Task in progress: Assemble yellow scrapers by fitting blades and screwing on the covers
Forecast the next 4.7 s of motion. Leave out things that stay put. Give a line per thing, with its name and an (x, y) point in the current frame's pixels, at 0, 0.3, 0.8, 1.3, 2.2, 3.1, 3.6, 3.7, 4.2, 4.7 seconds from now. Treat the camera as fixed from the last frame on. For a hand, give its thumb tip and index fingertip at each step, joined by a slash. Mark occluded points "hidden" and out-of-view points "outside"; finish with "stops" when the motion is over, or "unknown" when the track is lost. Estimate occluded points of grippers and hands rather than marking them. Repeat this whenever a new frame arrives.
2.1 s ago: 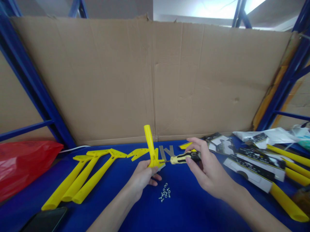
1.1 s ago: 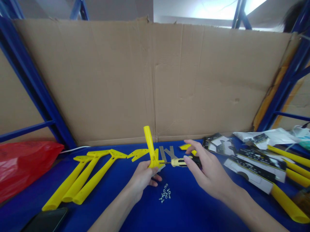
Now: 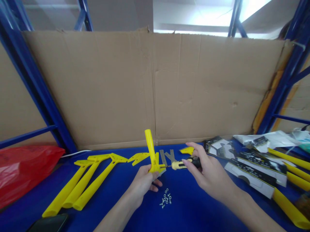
yellow scraper with cover: (152, 151) (151, 150) (151, 150) (151, 151) (152, 150) (152, 148) (151, 147) (151, 146) (137, 142) (156, 136)
black and cream screwdriver: (183, 164) (183, 164) (184, 164) (184, 162) (183, 164) (182, 167) (183, 166) (182, 165) (181, 165) (179, 175)
left hand: (162, 172)/(163, 169) (163, 171)/(163, 169) (163, 171)/(162, 168) (160, 173)/(162, 169) (158, 172)/(161, 166) (159, 169)/(160, 164) (159, 166)/(159, 162) (158, 165)/(158, 161) (151, 157)/(149, 155) (153, 153)/(149, 155)
right hand: (188, 159)/(186, 144) (188, 161)/(185, 145) (189, 158)/(187, 144) (189, 160)/(185, 143) (188, 165)/(181, 159) (185, 168)/(180, 167) (185, 161)/(183, 166) (185, 159)/(182, 165) (187, 168)/(181, 168) (184, 176)/(179, 175)

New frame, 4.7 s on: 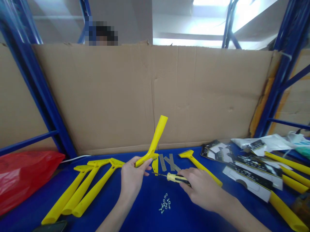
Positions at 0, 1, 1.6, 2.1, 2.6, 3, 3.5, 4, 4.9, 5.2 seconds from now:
yellow scraper with cover: (155, 140) (167, 170) (198, 156) (200, 157) (208, 164) stops
yellow scraper handle: (98, 186) (98, 186) (98, 188) (110, 166) (122, 154) (139, 182) (146, 185) (145, 184) (156, 190) (157, 190)
steel scraper blade: (172, 164) (172, 164) (172, 164) (172, 164) (172, 164) (172, 164) (171, 164) (168, 160) (165, 158) (165, 158)
left hand: (152, 158)/(149, 160) (152, 153)/(153, 165) (126, 162)/(125, 163) (113, 171)/(116, 166) (124, 160)/(123, 153) (145, 160)/(143, 153) (158, 161)/(151, 160) (148, 160)/(155, 162) (164, 167)/(164, 167) (166, 168)/(166, 167)
right hand: (183, 181)/(178, 180) (179, 175)/(169, 166) (205, 160)/(198, 155) (200, 160)/(199, 154) (186, 165)/(179, 162) (179, 167)/(176, 173) (177, 168)/(177, 168) (181, 165)/(180, 166) (175, 161)/(175, 162) (174, 162)/(175, 162)

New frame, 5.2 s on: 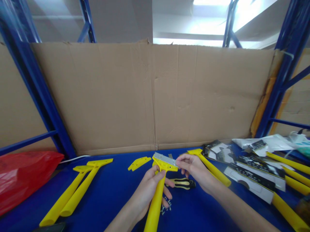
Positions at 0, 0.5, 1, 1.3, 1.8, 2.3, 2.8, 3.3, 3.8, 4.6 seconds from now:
yellow scraper handle: (158, 191) (159, 191) (160, 191) (161, 191) (162, 192) (169, 195) (171, 192) (172, 191) (179, 187) (179, 186)
steel scraper blade: (166, 159) (165, 159) (165, 159) (165, 159) (165, 159) (166, 165) (161, 157) (162, 156) (166, 151) (168, 151)
left hand: (167, 169)/(167, 168) (167, 169)/(167, 167) (170, 170)/(169, 168) (170, 169)/(169, 166) (171, 169)/(169, 167) (161, 160)/(164, 165) (153, 160)/(154, 160) (154, 157)/(156, 162) (161, 168)/(158, 175) (144, 169)/(152, 164)
right hand: (175, 162)/(176, 163) (175, 166)/(173, 169) (172, 166)/(171, 159) (172, 166)/(169, 164) (172, 162)/(173, 164) (172, 165)/(173, 164) (163, 173)/(166, 175) (164, 175)/(166, 174) (170, 167)/(172, 172) (172, 165)/(174, 170)

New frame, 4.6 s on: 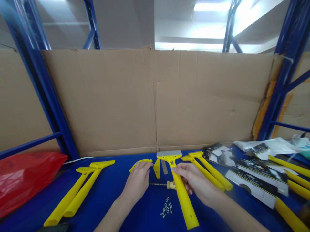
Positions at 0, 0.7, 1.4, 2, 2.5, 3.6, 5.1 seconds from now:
yellow scraper handle: (180, 188) (180, 188) (181, 189) (180, 189) (175, 193) stops
steel scraper blade: (169, 153) (169, 153) (169, 153) (168, 154) (170, 158) (163, 160) (164, 156)
yellow blade cover plate: (157, 168) (154, 171) (149, 181) (142, 161) (160, 161) (163, 165) (163, 162)
left hand: (146, 171)/(153, 166) (152, 176)/(157, 176) (148, 177)/(145, 179) (142, 163)/(141, 166) (156, 160)/(153, 162) (157, 164)/(155, 164) (156, 164)/(158, 160)
right hand: (173, 168)/(175, 173) (173, 168)/(174, 173) (172, 168)/(175, 174) (172, 169)/(174, 174) (168, 179)/(169, 178) (165, 184)/(166, 185) (164, 179)/(166, 178)

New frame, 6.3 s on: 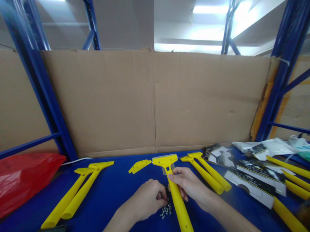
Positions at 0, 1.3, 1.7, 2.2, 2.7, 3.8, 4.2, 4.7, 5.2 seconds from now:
yellow scraper handle: (175, 193) (172, 194) (172, 194) (172, 193) (175, 192) (175, 192) (175, 191) (180, 178) (148, 148)
left hand: (164, 202)/(168, 207) (153, 165)/(154, 168) (154, 165)/(154, 167) (153, 164)/(151, 164) (164, 186)/(164, 192) (153, 169)/(156, 164) (153, 169)/(157, 165) (155, 172)/(159, 169) (158, 170)/(159, 170)
right hand: (168, 175)/(169, 176) (166, 180)/(166, 180) (165, 181)/(166, 181) (165, 181)/(166, 179) (168, 176)/(169, 176) (168, 175)/(169, 176) (169, 176)/(169, 176) (174, 163)/(172, 170) (168, 192)/(166, 193)

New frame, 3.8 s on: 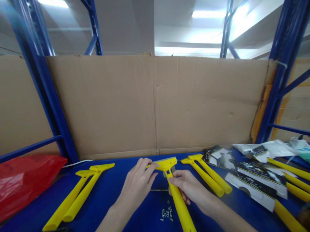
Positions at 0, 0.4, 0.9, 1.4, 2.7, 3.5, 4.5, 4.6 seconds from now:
yellow scraper handle: (175, 194) (176, 194) (180, 180) (149, 150) (151, 153) (154, 154) stops
steel scraper blade: (165, 159) (165, 160) hidden hidden (172, 164) hidden hidden hidden
yellow blade cover plate: (165, 164) (164, 164) (167, 164) (163, 163) (169, 168) (170, 167) stops
left hand: (154, 171)/(156, 166) (153, 171)/(157, 167) (156, 174)/(160, 171) (159, 172)/(160, 172) (168, 176)/(166, 176) (171, 180)/(169, 180) (171, 181)/(171, 182) (170, 182)/(171, 182)
right hand: (168, 178)/(169, 178) (169, 178)/(170, 178) (174, 165)/(172, 172) (169, 194)/(167, 196) (166, 175)/(167, 179) (168, 177)/(169, 179) (168, 179)/(172, 176) (169, 179)/(173, 176)

